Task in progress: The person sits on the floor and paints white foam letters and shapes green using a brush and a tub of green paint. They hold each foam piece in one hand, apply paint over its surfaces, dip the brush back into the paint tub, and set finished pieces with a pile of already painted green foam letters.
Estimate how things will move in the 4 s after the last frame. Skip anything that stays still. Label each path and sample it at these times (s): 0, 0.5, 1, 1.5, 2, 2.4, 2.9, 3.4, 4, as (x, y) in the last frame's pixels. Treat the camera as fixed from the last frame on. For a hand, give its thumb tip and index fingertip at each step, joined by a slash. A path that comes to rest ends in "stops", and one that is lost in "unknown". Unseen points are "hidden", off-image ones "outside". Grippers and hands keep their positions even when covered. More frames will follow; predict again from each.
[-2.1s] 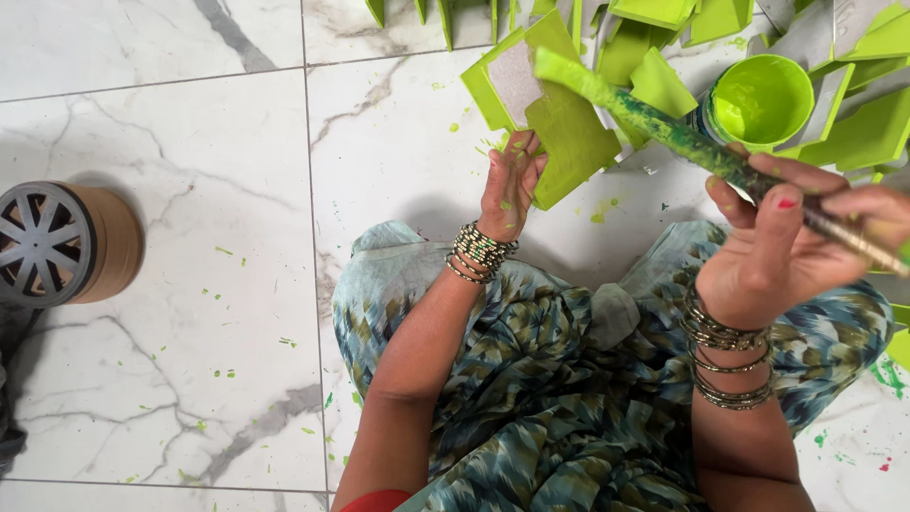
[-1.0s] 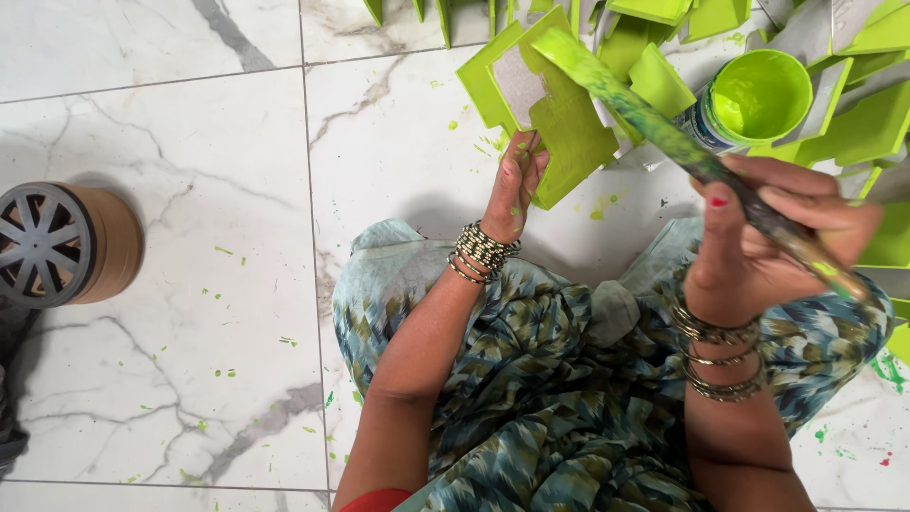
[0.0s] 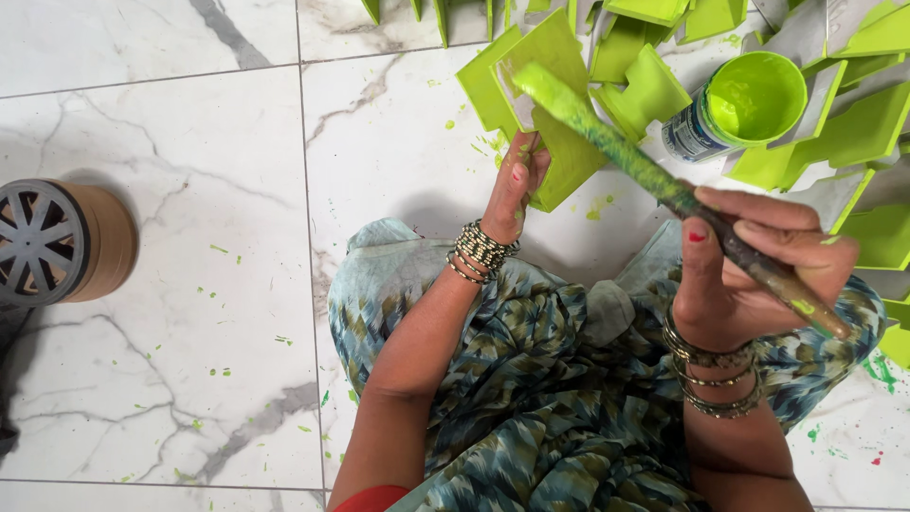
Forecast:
paint-covered brush: (682, 202) (681, 195) (654, 180) (635, 195) (637, 209) (654, 191) (633, 196) (623, 202) (612, 226)
left hand: (517, 169)/(536, 113) (524, 173)/(541, 119) (521, 171)/(538, 118) (519, 166)/(532, 118) (508, 164)/(526, 121) (509, 168)/(526, 120) (496, 166)/(521, 128) (500, 166)/(524, 125) (494, 160)/(523, 121)
right hand: (692, 225)/(760, 230) (695, 216)/(757, 222) (658, 208)/(719, 208) (637, 215)/(692, 218) (637, 229)/(686, 237) (664, 216)/(715, 214) (638, 214)/(686, 223) (623, 225)/(667, 236) (616, 257)/(648, 266)

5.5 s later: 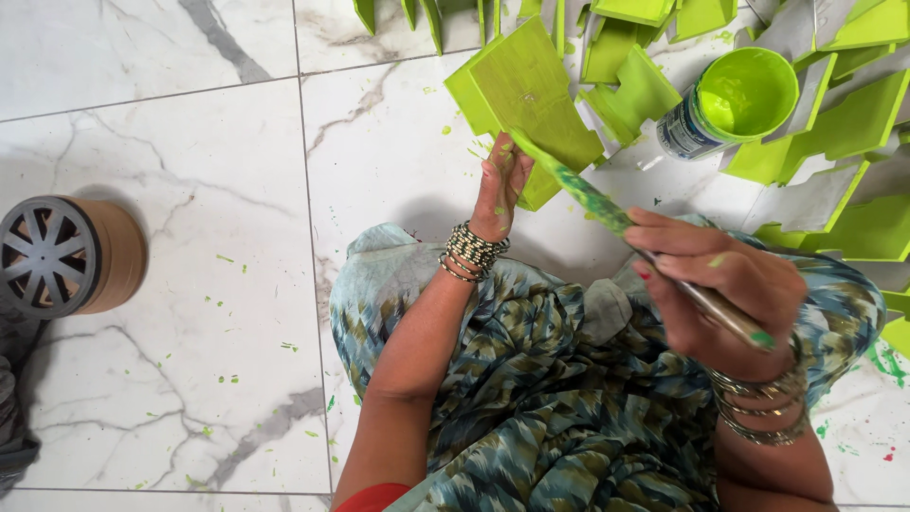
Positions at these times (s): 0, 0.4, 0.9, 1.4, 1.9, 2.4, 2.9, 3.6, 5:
paint-covered brush: (637, 238) (653, 180) (683, 195) (657, 175) (650, 153) (674, 134) (693, 124) (668, 180) (735, 189)
green notched foam holder: (526, 110) (526, 110) (520, 108) (519, 105) (522, 104) (519, 103) (516, 104) (515, 105) (500, 98)
left hand: (482, 164)/(516, 123) (480, 170)/(510, 130) (481, 171)/(510, 128) (472, 164)/(504, 125) (472, 165)/(507, 126) (460, 162)/(502, 120) (461, 165)/(501, 120) (469, 167)/(503, 129) (428, 144)/(494, 119)
right hand: (640, 259)/(670, 261) (663, 189)/(719, 191) (677, 198)/(732, 198) (652, 182)/(704, 174) (644, 161)/(703, 151) (671, 139)/(729, 129) (688, 139)/(755, 126) (644, 181)/(701, 181) (748, 207)/(796, 206)

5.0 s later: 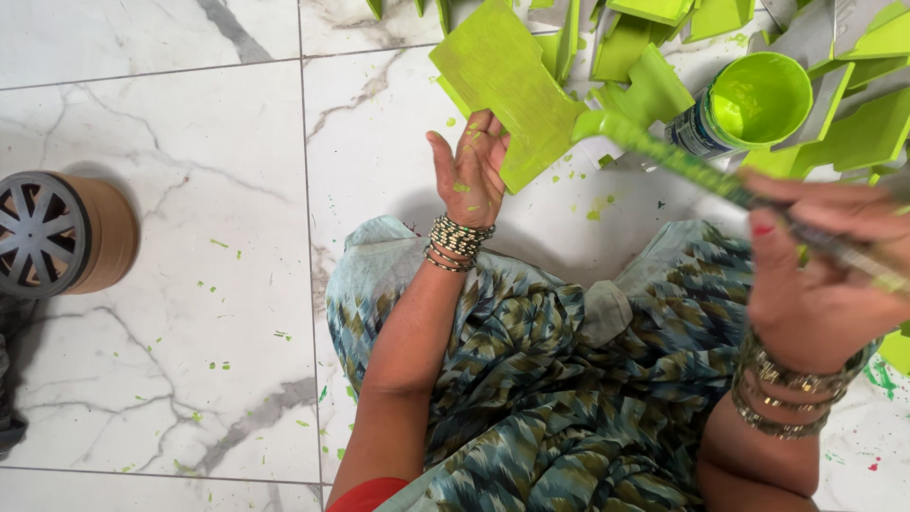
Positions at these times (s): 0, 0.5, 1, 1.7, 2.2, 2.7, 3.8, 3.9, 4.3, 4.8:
paint-covered brush: (745, 198) (750, 108) (783, 114) (791, 98) (785, 99) (784, 99) (787, 108) stops
green notched foam holder: (508, 91) (511, 114) (507, 114) (373, 42) (395, 52) (371, 41) (317, 21) (317, 18) (315, 28) (414, 43)
left hand: (432, 135)/(500, 112) (382, 145)/(471, 121) (363, 144)/(472, 120) (241, 106)/(331, 13) (307, 99)/(372, 52) (286, 89)/(343, 49) (286, 67)/(338, 37) (282, 59)/(334, 81) (286, 70)/(304, 35) (300, 76)/(386, 37)
right hand: (757, 217)/(806, 218) (834, 133)/(860, 117) (828, 137)/(868, 136) (836, 112)/(862, 105) (835, 119)/(878, 122) (839, 124)/(873, 126) (833, 125)/(867, 138) (835, 125)/(875, 136) (831, 126)/(868, 135) (831, 122)/(867, 132)

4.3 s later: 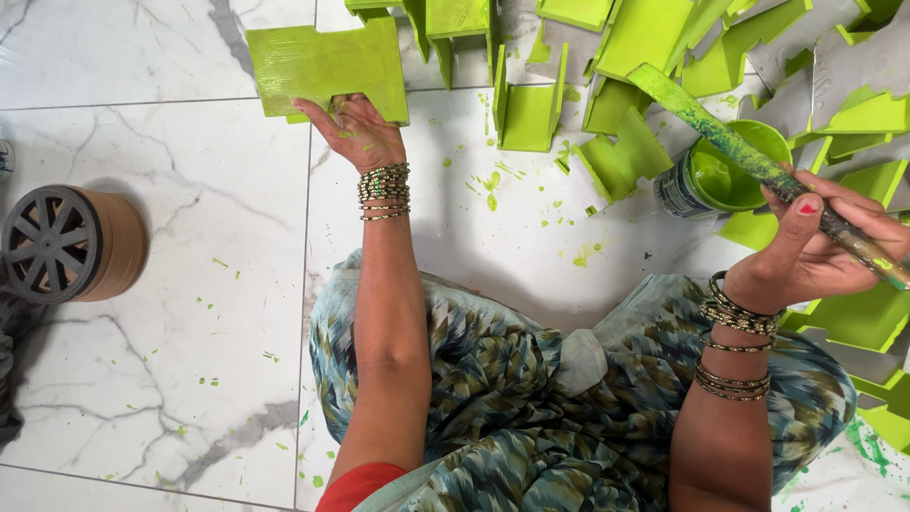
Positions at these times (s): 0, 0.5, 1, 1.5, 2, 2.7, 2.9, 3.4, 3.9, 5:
paint-covered brush: (769, 175) (770, 174) (770, 174) (764, 176) (769, 174) (732, 177) (737, 172) (745, 173) (756, 198) (848, 184)
green notched foam holder: (327, 68) (420, 85) (424, 80) (426, 81) (424, 82) (448, 71) (390, 59) (345, 32) outside hidden
left hand: (296, 105)/(317, 74) (310, 111)/(394, 78) (324, 118)/(399, 82) (323, 121)/(391, 82) (323, 120)/(390, 78) (374, 102)/(437, 68) (314, 100)/(385, 66) (262, 72)/(342, 20) outside (476, 95)/(491, 78)
right hand: (808, 197)/(848, 206) (810, 192)/(848, 204) (809, 194)/(855, 202) (802, 190)/(845, 201) (808, 196)/(845, 199) (786, 192)/(827, 200) (791, 189)/(825, 198) (797, 189)/(831, 200) (802, 220)/(841, 227) outside

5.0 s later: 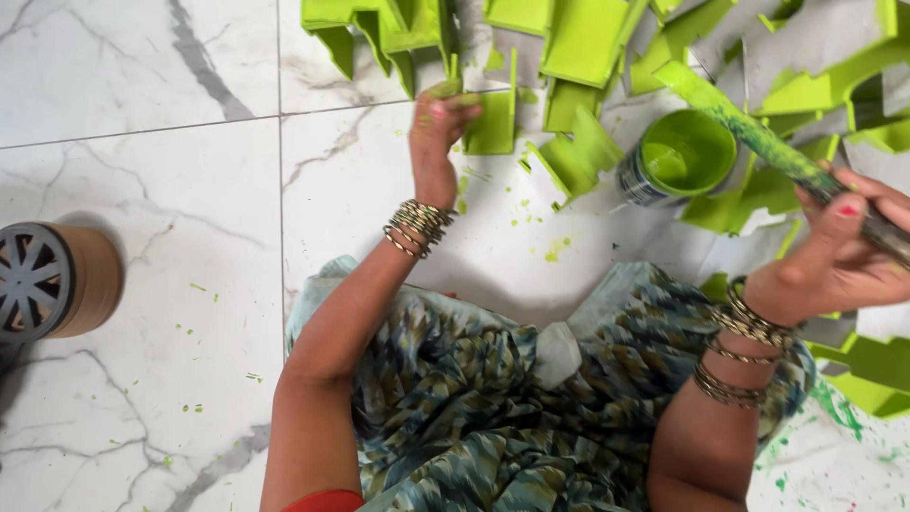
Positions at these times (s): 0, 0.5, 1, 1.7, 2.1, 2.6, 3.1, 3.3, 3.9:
white and green foam holder: (572, 158) (572, 158) (563, 156) (506, 192) (493, 192) (473, 179) (483, 166) (475, 155) (514, 180)
left hand: (438, 103)/(452, 87) (613, 292)/(620, 254) (560, 211)/(555, 195) (566, 240)/(525, 178) (571, 215)/(509, 174) (501, 177)/(482, 149) (398, 165)/(457, 144) (379, 164)/(459, 146) (419, 158)/(498, 156)
right hand: (854, 193)/(891, 191) (808, 173)/(849, 175) (831, 169)/(864, 174) (825, 162)/(854, 164) (826, 161)/(856, 165) (831, 168)/(859, 168) (833, 163)/(871, 167) (844, 163)/(874, 171) (819, 153)/(846, 153)

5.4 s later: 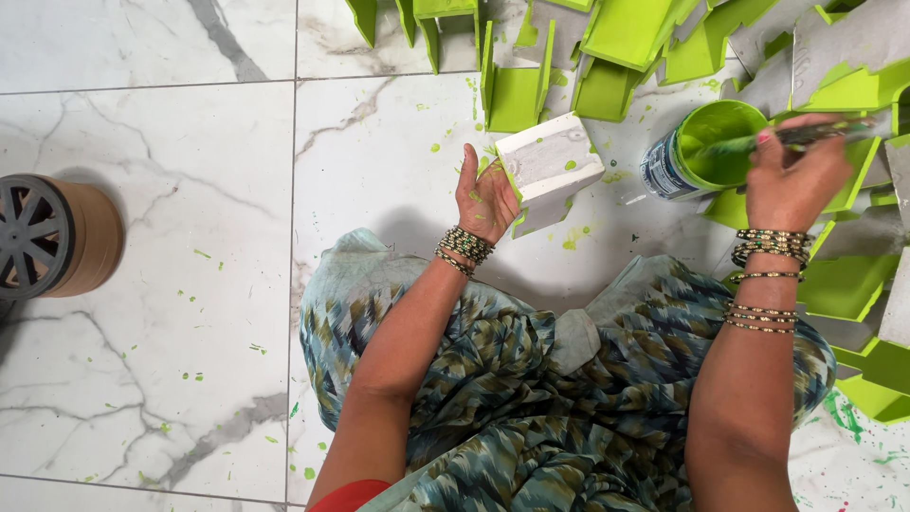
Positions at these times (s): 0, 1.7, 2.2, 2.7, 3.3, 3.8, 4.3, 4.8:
paint-covered brush: (785, 138) hidden hidden hidden (762, 138) (772, 155) (822, 168) (861, 170)
white and green foam holder: (549, 168) (565, 160) (564, 163) (551, 144) (545, 173) (535, 173) (539, 177) (538, 183)
left hand: (463, 144)/(531, 143) (476, 142)/(551, 132) (466, 146)/(544, 135) (451, 116)/(528, 133) (459, 149)/(529, 147) (452, 156)/(515, 149) (462, 156)/(522, 153) (463, 157)/(523, 157)

